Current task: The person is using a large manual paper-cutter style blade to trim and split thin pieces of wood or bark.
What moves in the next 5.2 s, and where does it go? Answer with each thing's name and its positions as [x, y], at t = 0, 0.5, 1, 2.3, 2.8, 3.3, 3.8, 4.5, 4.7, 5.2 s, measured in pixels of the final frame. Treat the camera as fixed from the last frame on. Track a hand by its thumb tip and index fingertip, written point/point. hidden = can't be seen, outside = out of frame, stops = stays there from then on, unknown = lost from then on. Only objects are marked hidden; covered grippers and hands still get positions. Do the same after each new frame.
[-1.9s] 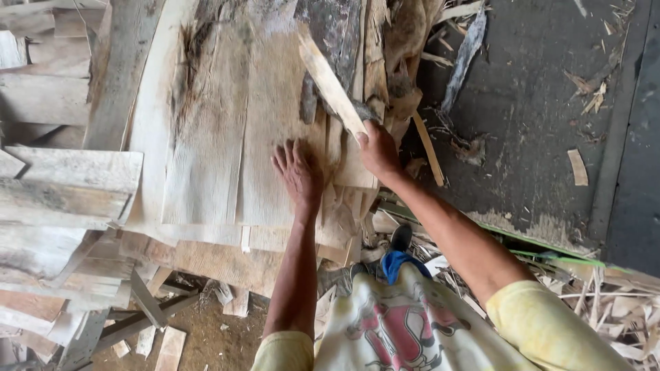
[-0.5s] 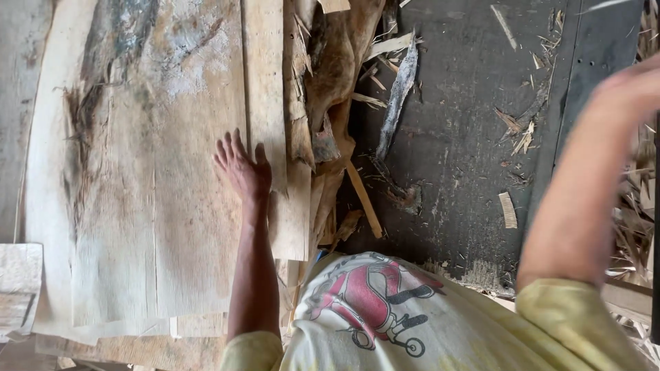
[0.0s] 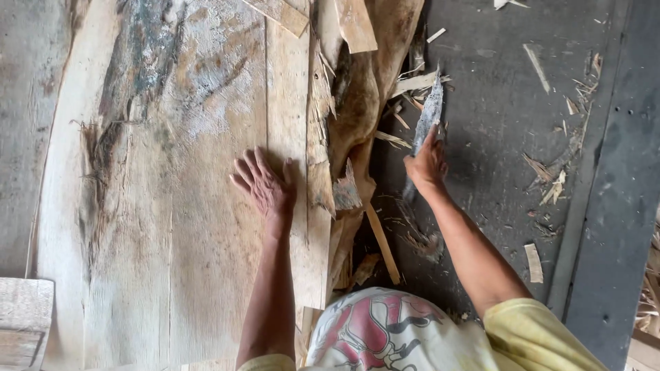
large veneer sheet with white mould patch: [211, 155] [211, 155] [211, 155] [211, 155] [211, 155] [211, 155] [211, 155] [228, 194] [246, 185] [317, 169]
grey bark strip: [428, 118] [384, 18] [364, 36] [288, 6] [372, 54] [473, 111] [594, 181] stops
long tan veneer strip: [355, 23] [355, 23] [345, 7] outside hidden hidden hidden hidden hidden [531, 163]
dark ragged bark piece: [142, 62] [142, 62] [142, 62] [142, 62] [142, 62] [142, 62] [142, 62] [162, 75] [181, 78] [212, 112]
left hand: [287, 161]/[252, 150] [284, 163]/[252, 151] [281, 163]/[246, 152] [280, 162]/[249, 152] [274, 159]/[243, 150] [287, 165]/[251, 150] [257, 262]/[223, 257] outside [222, 369]/[224, 353] [282, 367]/[299, 351]
right hand: [406, 159]/[439, 126] [381, 46]/[384, 48] [363, 63]/[376, 59] [316, 38]/[316, 32] [307, 64]/[323, 33] [256, 156]/[262, 126] [296, 237]/[302, 203] [264, 247]/[280, 214] [277, 234]/[302, 197] [359, 234]/[361, 209]

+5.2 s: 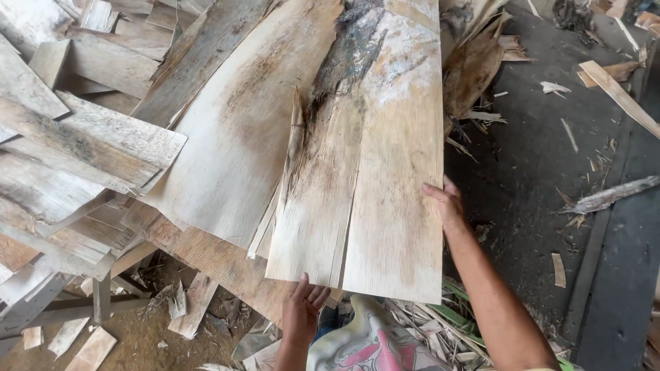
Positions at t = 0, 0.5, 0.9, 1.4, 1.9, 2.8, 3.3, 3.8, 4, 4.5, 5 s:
large veneer sheet with white mould patch: [382, 144] [464, 194] [491, 250] [489, 256] [499, 256] [499, 256] [499, 256] [499, 256] [488, 247] [497, 260] [495, 260]
veneer sheet section with curled edge: hidden [388, 66] [418, 137] [430, 136] [430, 136] [430, 136] [430, 136] [430, 136] [430, 136] [420, 175] [423, 189]
dark ragged bark piece: [351, 52] [461, 60] [541, 175] [533, 181] [555, 172] hidden hidden hidden hidden hidden hidden
left hand: [302, 276]/[312, 277] [335, 297]/[339, 299] [379, 343]/[382, 344] [444, 289]/[440, 273] [469, 260]/[461, 233] [461, 261]/[453, 234] [463, 261]/[452, 234] [445, 246]/[439, 221] [420, 223]/[410, 207] [398, 212]/[395, 211] [402, 214]/[385, 206]
right hand: [424, 185]/[426, 172] [511, 249]/[512, 228] [514, 319]/[517, 310] [528, 308]/[549, 301] [529, 203]/[528, 203] unknown

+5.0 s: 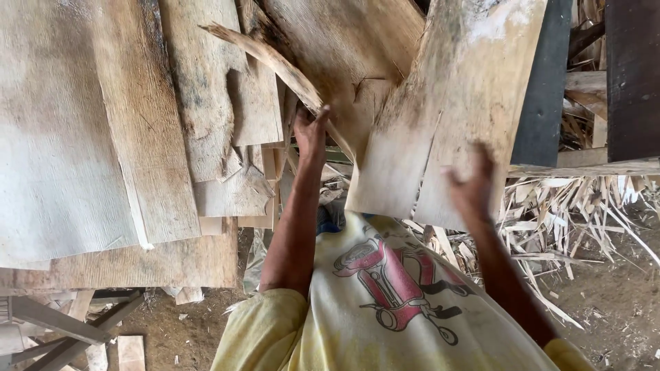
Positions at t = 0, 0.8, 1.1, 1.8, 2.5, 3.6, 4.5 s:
large veneer sheet with white mould patch: [454, 98] [453, 89] [459, 86] [483, 93] [534, 101] [530, 117] [340, 78]
veneer sheet section with curled edge: [335, 62] outside outside outside stops
left hand: [325, 109]/[305, 108] [297, 98]/[297, 97] [285, 100]/[293, 103] [328, 148]/[323, 143] [380, 197]/[380, 190] [412, 163]/[422, 151] [405, 64]/[387, 33]
right hand: [444, 172]/[466, 143] [317, 196]/[319, 149] [310, 179]/[320, 152] [392, 188]/[413, 163] [519, 215]/[524, 197] [450, 244]/[459, 219] [481, 49]/[503, 23]

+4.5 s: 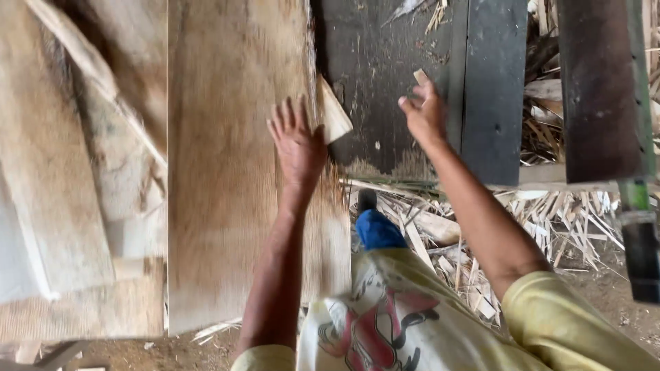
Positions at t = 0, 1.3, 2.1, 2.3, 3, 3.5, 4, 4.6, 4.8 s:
large veneer sheet with white mould patch: [242, 144] outside stops
left hand: [317, 123]/[294, 93] [370, 59]/[342, 36] [372, 57]/[339, 36] [370, 53]/[337, 34] [367, 51]/[337, 31] [364, 51]/[335, 30] [363, 50]/[331, 30] [376, 32]/[339, 16] [357, 52]/[327, 22]
right hand: [401, 99]/[421, 73] outside outside outside outside outside outside [418, 26]/[423, 19] outside

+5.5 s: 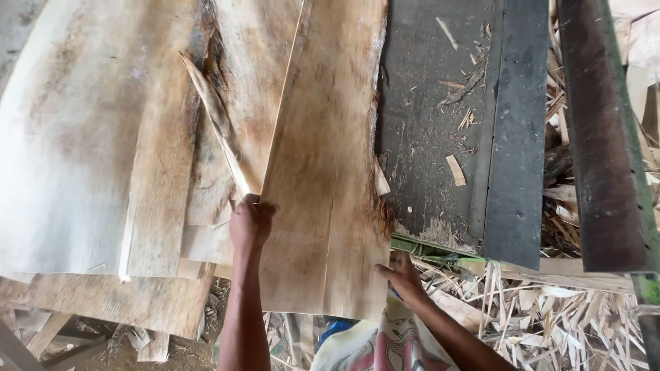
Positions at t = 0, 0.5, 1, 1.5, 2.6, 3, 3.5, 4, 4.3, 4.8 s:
large veneer sheet with white mould patch: [330, 144] [356, 159] [473, 169] [484, 176] [502, 172] [490, 174] [495, 161] [489, 157] [484, 155] [465, 152]
green cutter blade with black handle: [606, 134] [606, 134] [606, 134] [603, 145] [646, 171] [641, 184] [643, 182] [607, 185] outside outside
left hand: [272, 204]/[258, 201] [309, 235]/[308, 225] [393, 270]/[391, 265] [438, 312]/[433, 293] [461, 302]/[449, 285] [453, 290]/[436, 269] [464, 243]/[443, 223] [462, 223]/[458, 211] [458, 217]/[456, 208] [452, 189]/[452, 180]
right hand: [374, 269]/[385, 260] [418, 284]/[431, 277] [507, 314]/[514, 307] outside/[612, 316] [658, 352]/[656, 316] [651, 345]/[646, 322] [616, 335]/[618, 308] [547, 326]/[558, 308] [596, 337]/[596, 317] [608, 343]/[611, 323]

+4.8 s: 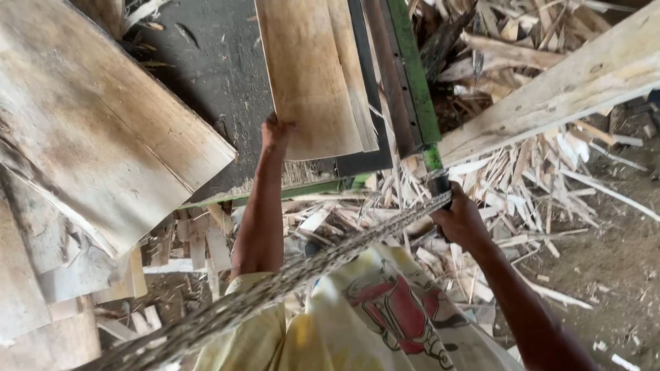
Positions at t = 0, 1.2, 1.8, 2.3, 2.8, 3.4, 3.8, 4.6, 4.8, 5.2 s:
large veneer sheet with white mould patch: [315, 72] [300, 97] [287, 71] [268, 96] [132, 182] outside hidden hidden hidden hidden
veneer sheet section with curled edge: [88, 118] [88, 118] [88, 118] [88, 118] [88, 118] [88, 118] [88, 118] [114, 135] [108, 140] [112, 189]
green cutter blade with black handle: [402, 77] [406, 80] [335, 31] stops
left hand: [295, 123]/[293, 113] [288, 160]/[285, 153] [279, 197]/[283, 188] [280, 209]/[275, 200] [202, 298]/[198, 290] outside outside [162, 244]/[185, 232] [152, 247]/[170, 241] [163, 326]/[180, 310]
right hand: [435, 209]/[440, 188] [437, 187]/[444, 181] [416, 219]/[412, 214] [356, 231]/[354, 226] [302, 248]/[298, 240] outside/[43, 349] outside [268, 246]/[267, 235] [267, 223]/[265, 214] [238, 203]/[229, 210]

